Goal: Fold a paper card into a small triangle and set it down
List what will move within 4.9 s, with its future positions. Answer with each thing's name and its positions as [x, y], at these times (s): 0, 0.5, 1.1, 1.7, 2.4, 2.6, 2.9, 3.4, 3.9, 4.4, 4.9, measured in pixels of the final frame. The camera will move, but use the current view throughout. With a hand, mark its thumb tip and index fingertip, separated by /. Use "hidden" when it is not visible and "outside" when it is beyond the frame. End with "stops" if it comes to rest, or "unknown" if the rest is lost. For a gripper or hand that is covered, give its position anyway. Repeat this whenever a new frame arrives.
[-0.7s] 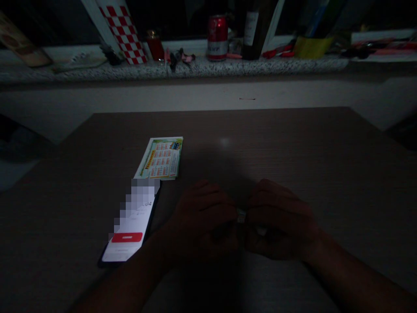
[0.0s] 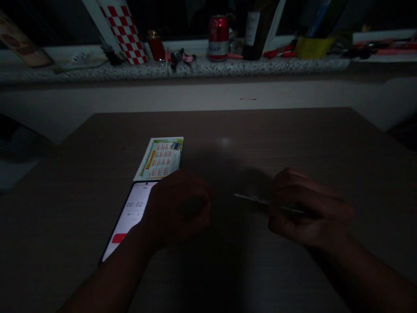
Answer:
small folded printed paper card: [264, 203] [253, 209] [243, 215] [244, 215] [259, 233] [260, 232] [247, 214] [246, 212] [244, 213] [261, 230] [242, 209]
left hand: [207, 204]/[211, 206] [224, 211]/[228, 207] [232, 220]/[236, 222] [227, 218]/[231, 220] [237, 228]/[237, 227] [234, 223]/[235, 225] [223, 215]/[227, 216] [224, 213]/[227, 215] [226, 216]/[230, 217] [236, 223]/[236, 224] [222, 211]/[225, 212]
right hand: [268, 204]/[270, 210] [260, 211]/[263, 218] [251, 218]/[251, 226] [252, 219]/[254, 227] [244, 225]/[248, 230] [245, 224]/[249, 229] [257, 214]/[261, 222] [256, 214]/[259, 222] [253, 216]/[255, 221] [244, 221]/[249, 227] [252, 214]/[252, 219]

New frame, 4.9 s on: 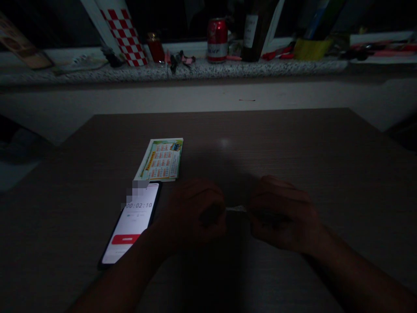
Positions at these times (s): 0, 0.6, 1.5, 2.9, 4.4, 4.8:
small folded printed paper card: [241, 210] [240, 222] [247, 248] [242, 244] [243, 247] [241, 264]
left hand: [221, 211]/[224, 213] [233, 218]/[237, 216] [238, 223]/[235, 225] [231, 224]/[233, 227] [226, 226]/[226, 231] [224, 240]/[213, 246]
right hand: [251, 214]/[251, 219] [243, 218]/[240, 221] [240, 223]/[246, 228] [238, 219]/[240, 223] [237, 223]/[239, 233] [237, 241]/[236, 248]

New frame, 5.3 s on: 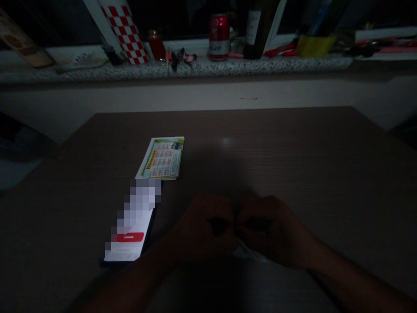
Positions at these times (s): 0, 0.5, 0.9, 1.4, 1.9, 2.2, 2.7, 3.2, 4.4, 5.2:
small folded printed paper card: [245, 251] [246, 247] [244, 238] [234, 211] [225, 200] [221, 196] [217, 198] [239, 205] [241, 222] [239, 233]
left hand: [228, 232]/[224, 237] [228, 231]/[224, 232] [227, 229]/[232, 224] [228, 196]/[228, 203] [235, 199]/[232, 207] [229, 194]/[225, 198] [237, 203]/[227, 203] [238, 213]/[236, 201] [239, 206]/[238, 212] [240, 214]/[238, 227]
right hand: [240, 232]/[240, 237] [239, 227]/[242, 233] [240, 219]/[245, 228] [240, 210]/[239, 212] [244, 204]/[238, 200] [246, 210]/[239, 203] [243, 207]/[241, 201] [250, 209]/[259, 197] [244, 209]/[251, 202] [248, 223]/[253, 228]

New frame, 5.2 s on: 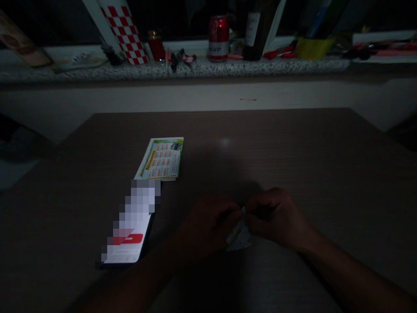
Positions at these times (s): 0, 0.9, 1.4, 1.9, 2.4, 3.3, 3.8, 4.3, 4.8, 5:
small folded printed paper card: [239, 234] [239, 234] [241, 240] [240, 236] [238, 225] [232, 195] [232, 194] [249, 205] [248, 215] [247, 217]
left hand: [240, 215]/[238, 228] [241, 215]/[238, 227] [241, 221]/[239, 232] [242, 216]/[239, 228] [237, 205]/[236, 218] [229, 195]/[233, 186] [229, 197]/[232, 184] [243, 216]/[252, 202] [234, 196]/[238, 192] [235, 197]/[239, 197]
right hand: [248, 223]/[253, 228] [243, 221]/[252, 225] [246, 222]/[255, 228] [246, 219]/[253, 224] [241, 214]/[246, 218] [234, 206]/[228, 192] [239, 205]/[228, 188] [248, 206]/[236, 185] [245, 211]/[234, 192] [244, 208]/[235, 194]

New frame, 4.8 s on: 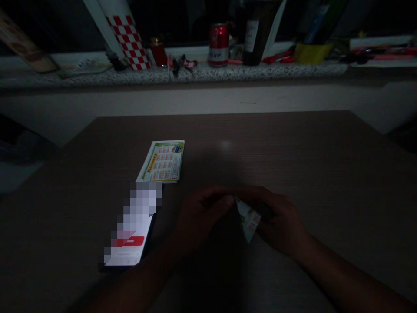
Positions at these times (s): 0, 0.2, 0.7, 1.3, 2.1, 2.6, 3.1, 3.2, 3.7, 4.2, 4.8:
small folded printed paper card: [248, 217] [247, 220] [252, 224] [227, 187] [235, 190] [235, 195] [236, 196] [237, 196] [237, 198] [240, 203] [239, 211]
left hand: [234, 199]/[238, 195] [235, 199]/[239, 200] [239, 205]/[242, 210] [216, 181]/[221, 184] [223, 199]/[228, 182] [225, 205]/[231, 196] [227, 202]/[232, 197] [228, 200]/[232, 195] [229, 200]/[232, 199] [231, 205]/[232, 206] [238, 214]/[241, 204]
right hand: [245, 214]/[234, 195] [244, 211]/[235, 197] [239, 216]/[240, 200] [241, 205]/[244, 191] [243, 207]/[235, 201] [244, 207]/[239, 203] [243, 203]/[241, 201] [244, 204]/[243, 202] [244, 204]/[246, 205] [250, 208]/[253, 214] [246, 217]/[251, 225]

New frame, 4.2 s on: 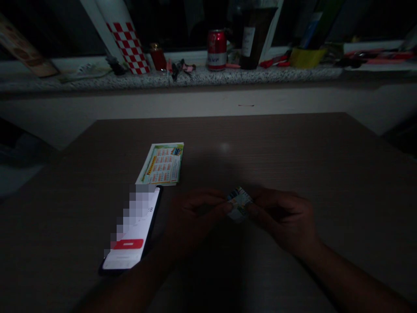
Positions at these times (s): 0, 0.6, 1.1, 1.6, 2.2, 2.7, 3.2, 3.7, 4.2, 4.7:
small folded printed paper card: [239, 204] [238, 213] [237, 215] [236, 211] [236, 212] [238, 219] [235, 225] [234, 218] [237, 210] [238, 212]
left hand: [230, 207]/[231, 208] [237, 216]/[239, 206] [235, 213]/[236, 213] [228, 208]/[229, 208] [227, 205]/[231, 208] [229, 207]/[231, 211] [231, 212]/[234, 216] [227, 207]/[229, 211] [234, 214]/[232, 214] [232, 211]/[231, 216]
right hand: [248, 210]/[251, 215] [245, 219]/[249, 226] [245, 218]/[249, 225] [242, 210]/[243, 197] [241, 208]/[243, 206] [242, 212]/[245, 211] [239, 216]/[241, 214] [240, 213]/[239, 206] [241, 205]/[240, 204] [240, 208]/[238, 204]

